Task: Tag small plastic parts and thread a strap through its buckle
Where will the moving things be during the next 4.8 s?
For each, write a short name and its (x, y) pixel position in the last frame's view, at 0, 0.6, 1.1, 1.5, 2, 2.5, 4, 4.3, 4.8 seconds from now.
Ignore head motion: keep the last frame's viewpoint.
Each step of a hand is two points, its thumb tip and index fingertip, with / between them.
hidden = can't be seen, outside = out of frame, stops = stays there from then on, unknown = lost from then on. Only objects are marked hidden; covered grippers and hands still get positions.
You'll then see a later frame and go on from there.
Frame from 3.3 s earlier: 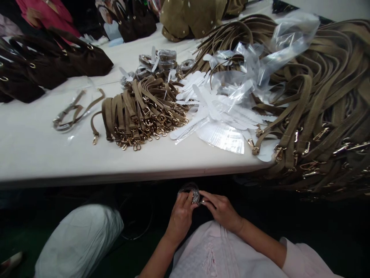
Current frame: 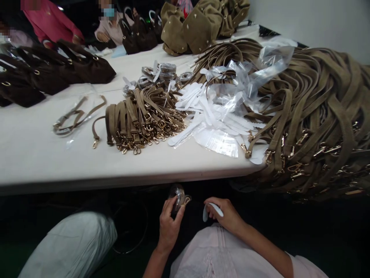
coiled strap in clear plastic wrap: (177, 197) (182, 201) (185, 198) (188, 198) (182, 198) (182, 195) (184, 196) stops
white paper tag strip: (213, 208) (198, 197) (192, 198) (183, 193) (192, 200) (189, 202) (184, 197) stops
left hand: (182, 205)/(179, 197) (187, 212)/(183, 202) (190, 207)/(185, 197) (193, 208)/(188, 197) (188, 204)/(183, 197) (186, 203)/(182, 196) (179, 197)/(183, 197) stops
right hand: (207, 207)/(204, 207) (190, 202)/(191, 201) (191, 203)/(193, 204) (192, 203)/(194, 205) (193, 201)/(191, 200) (197, 206)/(189, 205) (184, 196)/(180, 197) stops

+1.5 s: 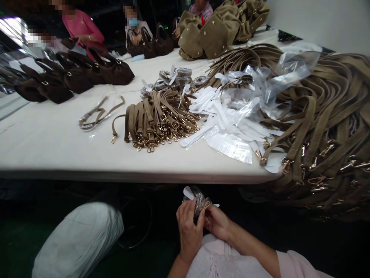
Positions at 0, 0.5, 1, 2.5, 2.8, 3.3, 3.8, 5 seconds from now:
white paper tag strip: (191, 195) (200, 202) (197, 205) (192, 199) (193, 201) (193, 202) (192, 200) (190, 203)
left hand: (201, 211)/(196, 200) (196, 206)/(191, 199) (194, 205)/(191, 197) (187, 198)/(191, 199) (188, 199)/(190, 201) (188, 201)/(189, 198) (188, 200)/(190, 202) (189, 205)/(190, 208)
right hand: (200, 206)/(202, 209) (201, 203)/(199, 203) (206, 209)/(197, 207) (192, 198)/(189, 199) (191, 198)/(189, 201) (191, 196)/(189, 200) (191, 198)/(190, 201) (193, 202)/(191, 202)

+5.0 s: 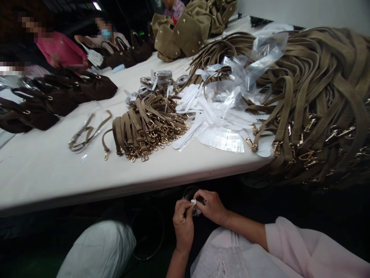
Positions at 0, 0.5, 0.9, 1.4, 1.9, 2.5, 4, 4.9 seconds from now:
coiled strap in clear plastic wrap: (194, 202) (195, 202) (196, 203) (195, 200) (196, 201) (195, 199) (198, 204) (205, 200)
white paper tag strip: (194, 203) (195, 205) (197, 207) (197, 206) (197, 202) (198, 205) (207, 215) (212, 216)
left hand: (192, 205)/(195, 207) (189, 202)/(192, 199) (194, 206)/(198, 206) (193, 201)/(195, 205) (196, 202)/(197, 205) (200, 207)/(199, 206) (207, 220)/(214, 221) (213, 227)/(221, 228)
right hand: (196, 201)/(195, 201) (197, 200)/(194, 202) (197, 201)/(195, 204) (201, 204)/(201, 211) (199, 207)/(200, 215) (202, 211)/(198, 215) (201, 205)/(205, 206) (207, 196)/(206, 200)

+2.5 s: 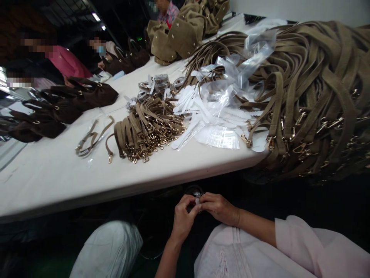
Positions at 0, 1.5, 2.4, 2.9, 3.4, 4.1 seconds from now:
coiled strap in clear plastic wrap: (195, 196) (198, 201) (204, 196) (202, 199) (198, 196) (193, 197)
white paper tag strip: (198, 202) (207, 211) (211, 211) (205, 213) (195, 205) (200, 207)
left hand: (199, 204)/(199, 203) (206, 216)/(213, 217) (212, 222)/(220, 223) (203, 215)/(203, 205) (201, 209)/(200, 197) (201, 214)/(197, 201)
right hand: (202, 207)/(199, 212) (201, 202)/(206, 203) (206, 193)/(206, 197) (204, 195)/(205, 198) (204, 194)/(203, 195) (200, 205)/(205, 209)

